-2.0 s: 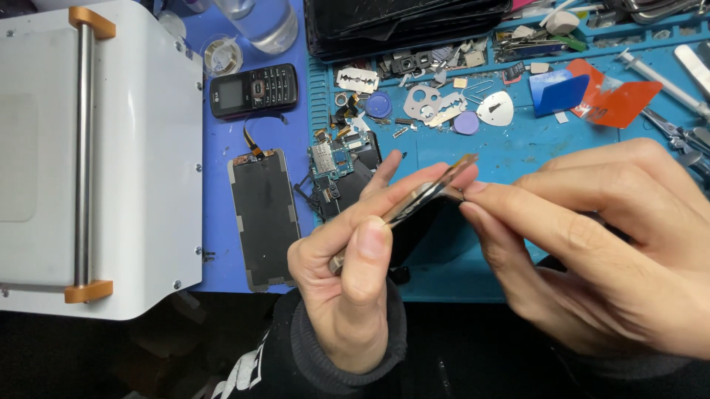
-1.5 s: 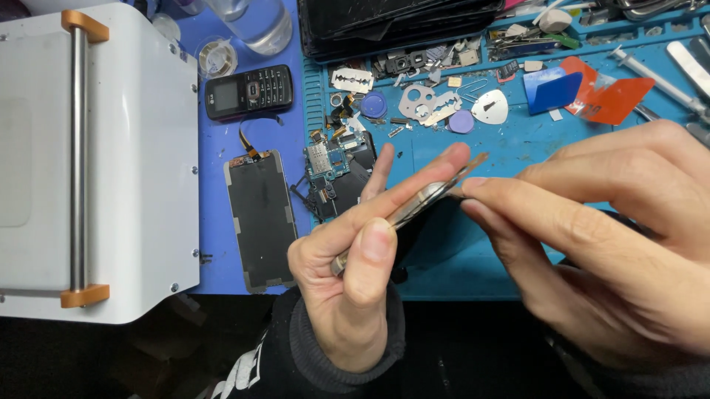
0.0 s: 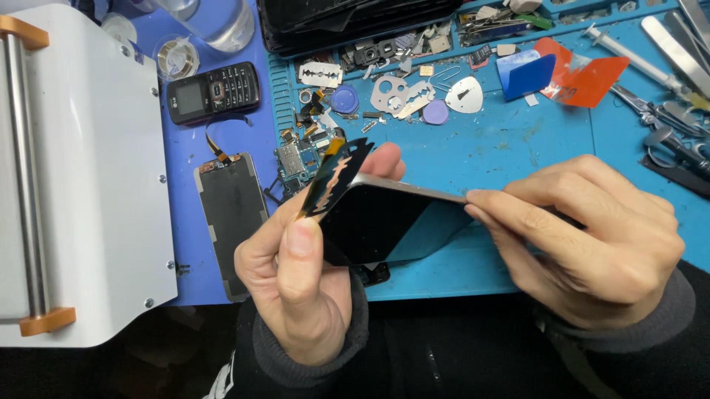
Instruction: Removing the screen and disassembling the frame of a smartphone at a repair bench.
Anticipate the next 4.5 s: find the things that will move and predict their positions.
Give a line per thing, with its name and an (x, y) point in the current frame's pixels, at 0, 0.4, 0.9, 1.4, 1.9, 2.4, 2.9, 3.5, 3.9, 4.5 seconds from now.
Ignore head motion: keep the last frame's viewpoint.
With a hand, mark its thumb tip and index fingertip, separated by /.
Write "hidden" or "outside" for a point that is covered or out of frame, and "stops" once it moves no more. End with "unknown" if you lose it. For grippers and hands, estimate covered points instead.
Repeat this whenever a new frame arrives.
black smartphone with silver frame: (388, 222) (377, 229) (383, 229) (388, 228) (386, 224) (393, 228) (376, 233) (378, 237) (381, 231) (394, 228)
dark razor blade with yellow tape: (335, 180) (369, 187) (415, 193) (395, 189) (332, 185) (352, 196) (360, 193) (410, 198) (418, 190) (373, 178)
left hand: (316, 231)/(350, 174) (335, 233)/(375, 179) (359, 243)/(409, 187) (349, 236)/(392, 181) (312, 239)/(344, 178) (324, 244)/(363, 183) (326, 240)/(370, 185) (350, 247)/(402, 197) (355, 248)/(409, 198) (332, 231)/(367, 173)
right hand: (481, 207)/(476, 193) (448, 200)/(450, 187) (444, 209)/(443, 186) (470, 210)/(463, 187) (488, 203)/(480, 188) (477, 212)/(474, 197) (442, 206)/(449, 191) (433, 214)/(438, 193) (439, 204)/(447, 187) (481, 207)/(473, 192)

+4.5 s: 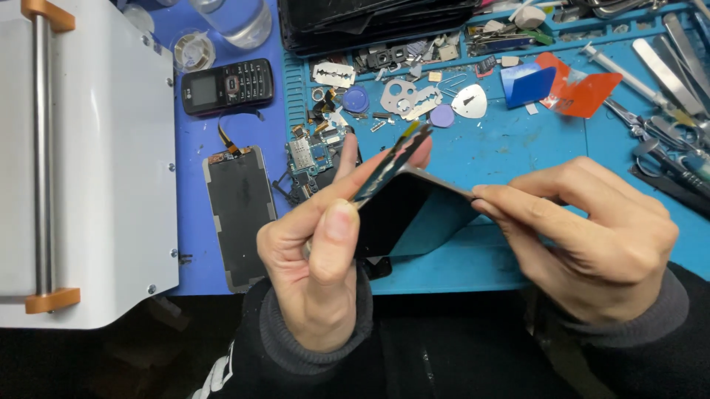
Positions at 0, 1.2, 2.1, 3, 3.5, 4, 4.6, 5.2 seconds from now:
black smartphone with silver frame: (408, 216) (389, 186) (388, 200) (388, 203) (394, 210) (393, 209) (384, 193) (394, 208)
dark razor blade with yellow tape: (395, 163) (293, 103) (305, 129) (305, 134) (323, 155) (320, 154) (295, 119) (323, 141)
left hand: (354, 213)/(388, 159) (295, 174)/(337, 123) (309, 195)/(348, 148) (306, 198)/(345, 148) (324, 211)/(344, 145) (321, 211)/(348, 156) (295, 178)/(337, 133) (324, 205)/(353, 150)
right hand: (490, 201)/(483, 185) (507, 192)/(501, 175) (500, 188)/(496, 178) (504, 194)/(501, 184) (501, 195)/(499, 185) (503, 199)/(495, 183) (502, 190)/(498, 181) (495, 193)/(492, 182)

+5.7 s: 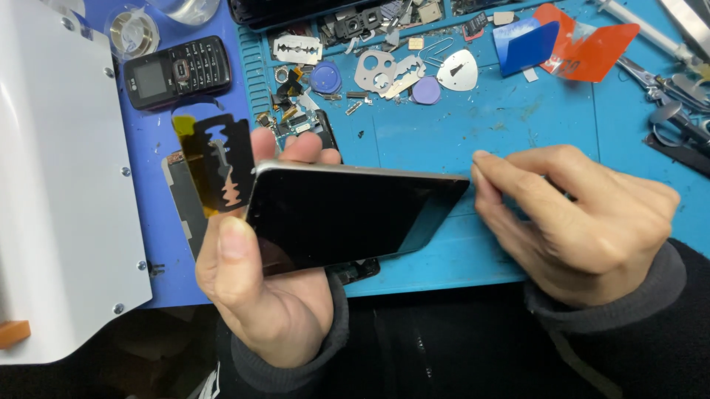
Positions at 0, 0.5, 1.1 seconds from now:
black smartphone with silver frame: (349, 216) (321, 233) (404, 290)
dark razor blade with yellow tape: (217, 164) (187, 196) (251, 259)
left hand: (240, 229)/(261, 147) (319, 254)/(262, 149) (343, 283)/(341, 240)
right hand: (485, 174)/(484, 164) (552, 178)/(533, 131) outside

